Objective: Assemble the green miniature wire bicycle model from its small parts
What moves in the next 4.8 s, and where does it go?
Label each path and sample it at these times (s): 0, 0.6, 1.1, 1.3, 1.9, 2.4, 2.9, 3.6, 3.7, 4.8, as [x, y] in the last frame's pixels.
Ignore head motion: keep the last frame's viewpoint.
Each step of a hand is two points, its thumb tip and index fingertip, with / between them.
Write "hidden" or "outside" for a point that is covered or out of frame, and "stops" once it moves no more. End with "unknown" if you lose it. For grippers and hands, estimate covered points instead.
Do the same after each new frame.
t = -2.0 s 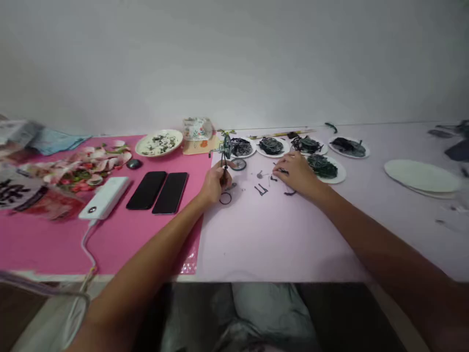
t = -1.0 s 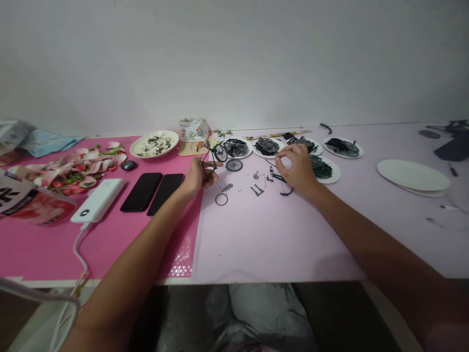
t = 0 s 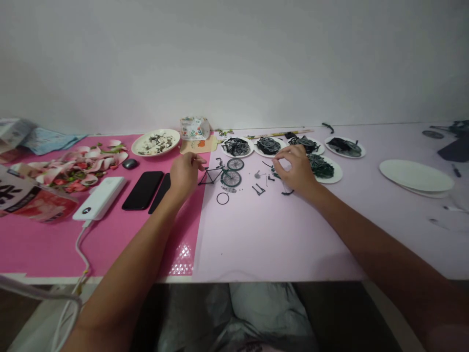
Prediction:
small black bicycle crank piece: [268, 165] [254, 177] [243, 174] [241, 174] [246, 176] [255, 180] [256, 182] [256, 181] [256, 181] [252, 188]
left hand: [197, 160]/[202, 163] [251, 176]/[248, 174] [244, 169]/[242, 172] [242, 169]/[239, 172] [244, 173]/[243, 173] [257, 186]/[258, 181] [259, 187]/[261, 184] [259, 187]/[259, 182] [258, 187]/[258, 182] [258, 187]/[259, 187]
right hand: [273, 161]/[273, 163] [261, 168]/[259, 172] [250, 187]/[245, 187] [246, 195]/[239, 193] [246, 193]/[245, 197] [257, 175]/[258, 178] [259, 177]/[258, 180] [257, 176]/[257, 180] stops

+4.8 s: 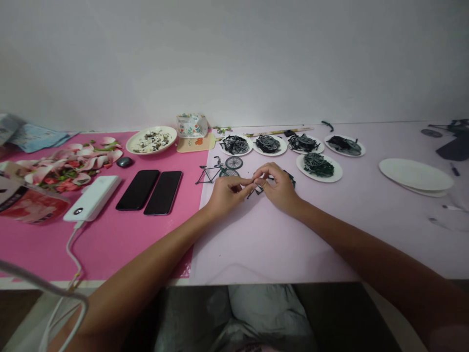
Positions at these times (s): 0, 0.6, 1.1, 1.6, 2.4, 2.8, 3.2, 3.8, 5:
small thin black screwdriver: hidden hidden [285, 173] [280, 156] [267, 173] [267, 174] [267, 174] [267, 174] [258, 179]
left hand: [257, 186]/[258, 186] [254, 180]/[251, 177] [253, 179]/[248, 179] [251, 177]/[247, 177] [251, 176]/[245, 176] [251, 176]/[246, 176] [251, 176]/[245, 176] [251, 177]/[247, 178] [253, 182]/[250, 182]
right hand: [254, 177]/[256, 180] [277, 154]/[276, 159] [274, 168]/[286, 174] [273, 156]/[269, 157] [261, 169]/[256, 173] [262, 170]/[255, 175] [262, 170]/[255, 175] [258, 173]/[254, 174] [255, 175]/[267, 189]

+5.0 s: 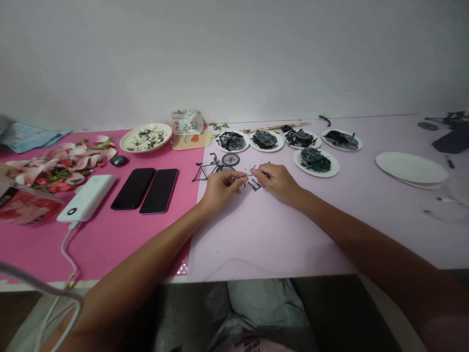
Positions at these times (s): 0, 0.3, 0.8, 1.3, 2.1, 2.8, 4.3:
small black bicycle crank piece: [245, 182] [241, 180] [227, 171] [237, 171] [244, 181] [244, 181] [247, 180]
small thin black screwdriver: [255, 175] [254, 171] [242, 190] [242, 185] [262, 162] [262, 162] [259, 164]
left hand: [250, 178]/[246, 178] [245, 174]/[242, 166] [228, 161]/[222, 150] [233, 163]/[226, 156] [242, 169]/[235, 164] [246, 171]/[237, 162] [252, 180]/[246, 168]
right hand: [251, 171]/[264, 185] [253, 170]/[258, 178] [243, 192]/[233, 190] [243, 188]/[245, 192] [252, 174]/[264, 173] [252, 174]/[264, 173] [252, 173]/[255, 173]

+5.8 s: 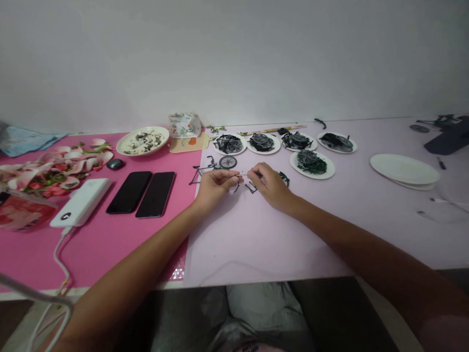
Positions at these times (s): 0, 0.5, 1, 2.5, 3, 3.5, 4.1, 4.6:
small black bicycle crank piece: [237, 186] [236, 186] [239, 189] [241, 167] stops
left hand: [244, 179]/[238, 176] [244, 180]/[238, 167] [245, 183]/[243, 173] [265, 229]/[253, 228] unknown

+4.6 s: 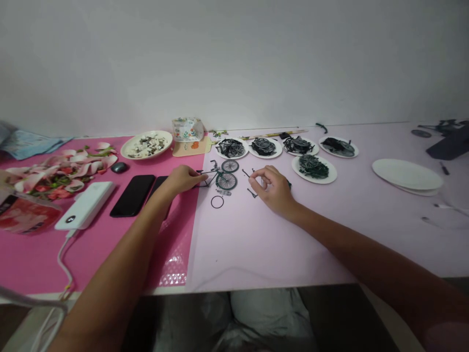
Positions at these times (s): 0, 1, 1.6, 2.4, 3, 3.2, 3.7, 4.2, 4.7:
green miniature bicycle frame with front wheel: [215, 178] [233, 169] [234, 172] stops
left hand: [212, 178]/[198, 185] [235, 174]/[233, 170] [249, 182]/[235, 178] [250, 184]/[237, 180] [251, 185]/[239, 179] [250, 185]/[239, 178] [251, 186]/[240, 179] [250, 185]/[240, 181] [248, 183]/[239, 179]

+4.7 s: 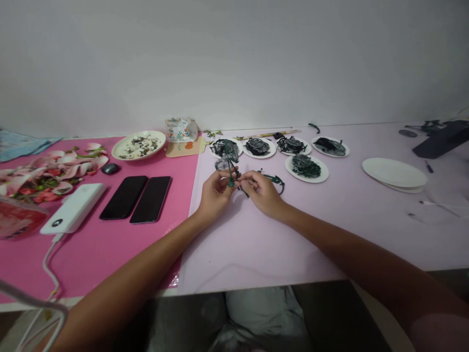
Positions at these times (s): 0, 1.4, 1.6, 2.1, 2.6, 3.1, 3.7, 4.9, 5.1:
right hand: [241, 182]/[240, 182] [239, 183]/[241, 183] [241, 181]/[244, 182] [241, 181]/[245, 182] [241, 182]/[243, 184] [243, 183]/[242, 186] [243, 184]/[243, 187] [240, 185]/[242, 178] [250, 178]/[252, 173]

